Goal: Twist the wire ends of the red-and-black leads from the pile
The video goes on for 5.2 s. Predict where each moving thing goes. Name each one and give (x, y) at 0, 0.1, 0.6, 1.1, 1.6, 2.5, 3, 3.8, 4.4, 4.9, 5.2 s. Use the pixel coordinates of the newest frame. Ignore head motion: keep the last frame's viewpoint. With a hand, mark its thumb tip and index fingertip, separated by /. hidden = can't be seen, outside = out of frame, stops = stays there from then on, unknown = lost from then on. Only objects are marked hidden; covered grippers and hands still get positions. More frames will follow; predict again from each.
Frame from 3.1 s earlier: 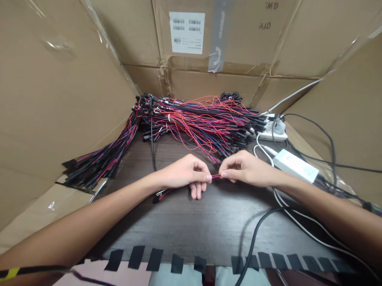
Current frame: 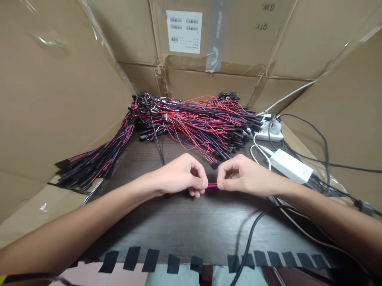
red-and-black wire lead with connectors: (213, 185) (213, 186) (214, 187) (212, 191) (213, 194) (214, 190) (212, 189) (213, 194) stops
left hand: (208, 188)/(206, 189) (208, 188)/(207, 190) (211, 190)/(211, 193) (211, 195)/(214, 195) (206, 202)/(218, 195) (214, 197)/(210, 196) (206, 195)/(209, 194) (211, 196)/(212, 183) (207, 200)/(212, 195) (207, 195)/(212, 195) (210, 198)/(216, 190)
right hand: (218, 188)/(222, 190) (217, 188)/(221, 191) (219, 189)/(221, 192) (216, 193)/(221, 196) (217, 198)/(223, 198) (215, 195)/(223, 195) (218, 192)/(223, 194) (217, 196)/(220, 202) (215, 198)/(221, 203) (217, 194)/(219, 199) (216, 197)/(221, 202)

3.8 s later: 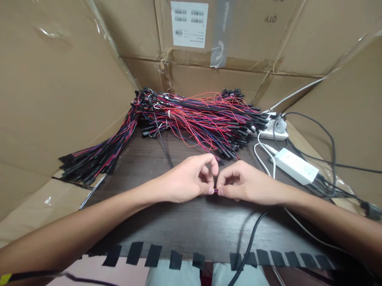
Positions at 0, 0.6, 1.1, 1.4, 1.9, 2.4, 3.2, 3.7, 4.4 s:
red-and-black wire lead with connectors: (215, 191) (214, 193) (214, 191) (215, 192) (218, 190) (219, 193) (224, 184) stops
left hand: (214, 194)/(215, 181) (210, 197)/(215, 193) (210, 193)/(214, 193) (213, 196)/(219, 188) (218, 192)/(218, 188) (216, 197)/(219, 195) (207, 194)/(212, 196) (204, 194)/(211, 197) (200, 197)/(217, 200)
right hand: (220, 194)/(223, 200) (218, 196)/(224, 201) (220, 192)/(222, 197) (219, 195)/(224, 200) (219, 193)/(225, 194) (221, 197)/(225, 197) (229, 184)/(230, 187) (229, 186)/(230, 189) (229, 183)/(227, 185)

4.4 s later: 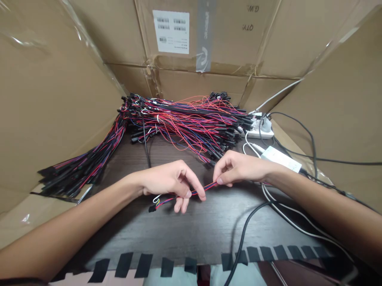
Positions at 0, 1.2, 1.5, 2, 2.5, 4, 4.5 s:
red-and-black wire lead with connectors: (211, 185) (212, 184) (213, 183) (210, 188) (210, 185) (205, 178) (204, 180)
left hand: (190, 201)/(207, 203) (206, 196)/(211, 197) (205, 192)/(212, 191) (201, 197)/(211, 187) (206, 195)/(205, 187) (184, 186)/(177, 190) (180, 189)/(174, 193)
right hand: (218, 185)/(216, 187) (217, 186)/(217, 188) (217, 186)/(217, 188) (216, 190)/(219, 192) (217, 186)/(219, 188) (209, 161)/(214, 184) (210, 169)/(214, 183)

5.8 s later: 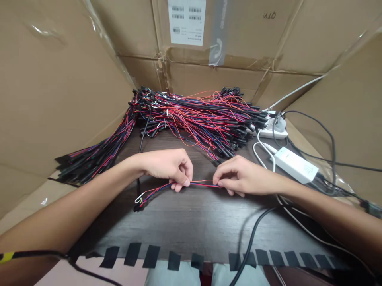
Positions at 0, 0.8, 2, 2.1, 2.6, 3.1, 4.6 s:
left hand: (189, 187)/(186, 190) (190, 187)/(188, 190) (214, 180)/(207, 188) (214, 182)/(206, 190) (210, 183)/(207, 192) (208, 184)/(206, 189) (213, 184)/(211, 192)
right hand: (221, 184)/(216, 189) (219, 177)/(218, 183) (218, 176)/(215, 180) (218, 177)/(215, 182) (217, 180)/(215, 185) (220, 178)/(218, 182) (220, 178)/(218, 184)

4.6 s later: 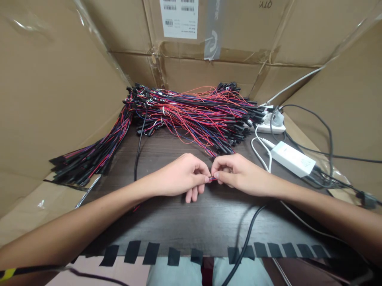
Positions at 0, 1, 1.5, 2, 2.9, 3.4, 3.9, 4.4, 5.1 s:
red-and-black wire lead with connectors: (213, 179) (212, 176) (215, 172) (217, 169) (220, 163) (218, 161) (215, 158) (215, 159) (215, 161)
left hand: (211, 181)/(209, 188) (204, 178)/(201, 184) (200, 177)/(200, 182) (201, 179)/(197, 185) (198, 174)/(195, 176) (202, 168)/(199, 171) (200, 162)/(199, 167) stops
right hand: (217, 175)/(215, 181) (220, 174)/(220, 179) (222, 172)/(224, 175) (226, 168)/(230, 170) (231, 157)/(233, 158) (230, 156)/(231, 158) (228, 156)/(228, 158) (227, 158)/(229, 160) (227, 161)/(228, 164)

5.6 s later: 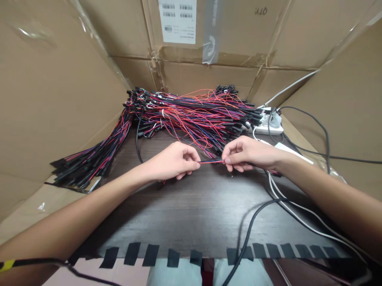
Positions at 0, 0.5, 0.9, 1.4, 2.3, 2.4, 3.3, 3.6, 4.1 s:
red-and-black wire lead with connectors: (214, 162) (214, 163) (214, 167) (214, 175) (214, 172) (214, 172) (214, 174) (212, 177) (213, 180)
left hand: (201, 166)/(198, 169) (203, 166)/(200, 169) (202, 170)/(201, 174) (211, 177)/(208, 182) (203, 176)/(203, 180) (203, 176)/(202, 179) (205, 177)/(202, 181) (202, 179)/(202, 183) (207, 184)/(205, 191)
right hand: (224, 164)/(225, 165) (221, 166)/(224, 167) (221, 169)/(224, 170) (219, 179)/(221, 180) (220, 160)/(220, 172) (220, 159)/(219, 173) (220, 178)/(220, 180) (223, 179)/(221, 182) (221, 181)/(217, 180)

